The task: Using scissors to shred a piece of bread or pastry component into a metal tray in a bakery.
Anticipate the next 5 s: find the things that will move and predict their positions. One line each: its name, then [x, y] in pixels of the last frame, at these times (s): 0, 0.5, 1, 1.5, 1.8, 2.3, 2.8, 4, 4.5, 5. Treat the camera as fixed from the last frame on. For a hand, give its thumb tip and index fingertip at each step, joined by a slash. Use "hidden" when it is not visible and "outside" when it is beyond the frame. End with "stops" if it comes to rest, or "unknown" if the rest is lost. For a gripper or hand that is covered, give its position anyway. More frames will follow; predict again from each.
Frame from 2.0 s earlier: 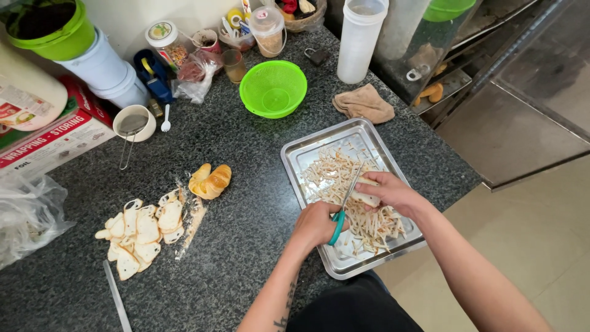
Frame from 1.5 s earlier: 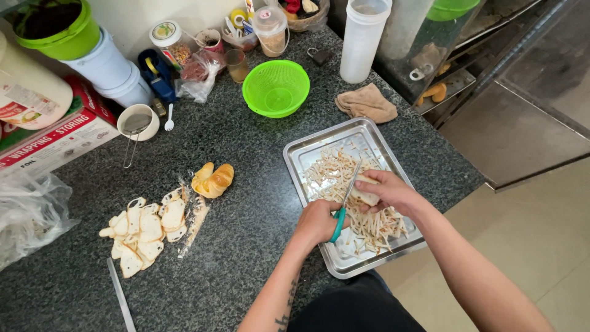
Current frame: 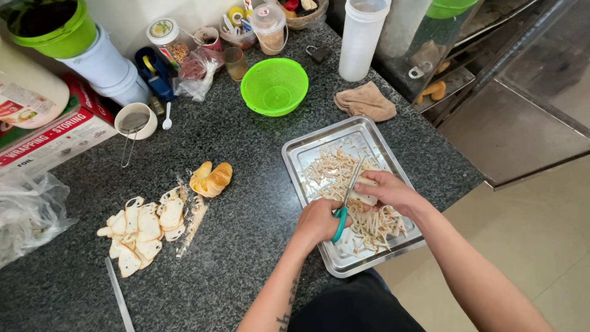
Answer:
white bread piece: [365, 192] [369, 187] [371, 184] [370, 185] [368, 187] [367, 189] [372, 181] [369, 187] [366, 188] [372, 178]
right hand: [355, 188]/[358, 188] [359, 182]/[361, 182] [361, 179]/[362, 178] [361, 179]/[363, 179] [358, 182]/[361, 183] [356, 186]/[359, 186] [362, 175]/[365, 175] [357, 181]/[360, 183] [355, 183]/[358, 185] [363, 172]/[365, 170]

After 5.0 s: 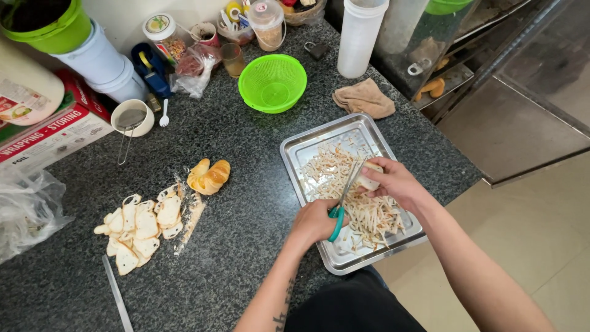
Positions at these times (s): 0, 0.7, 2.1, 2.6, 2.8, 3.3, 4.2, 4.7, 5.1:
white bread piece: [370, 176] [369, 179] [364, 183] [367, 180] [366, 181] [363, 184] [361, 188] [366, 180] [365, 181]
right hand: [361, 170]/[362, 168] [359, 173]/[361, 172] [357, 178]/[359, 177] [359, 174]/[360, 174] [359, 175]/[360, 175] [356, 177]/[357, 178] [352, 183]/[354, 184] [359, 174]/[360, 175] [358, 176]/[358, 176]

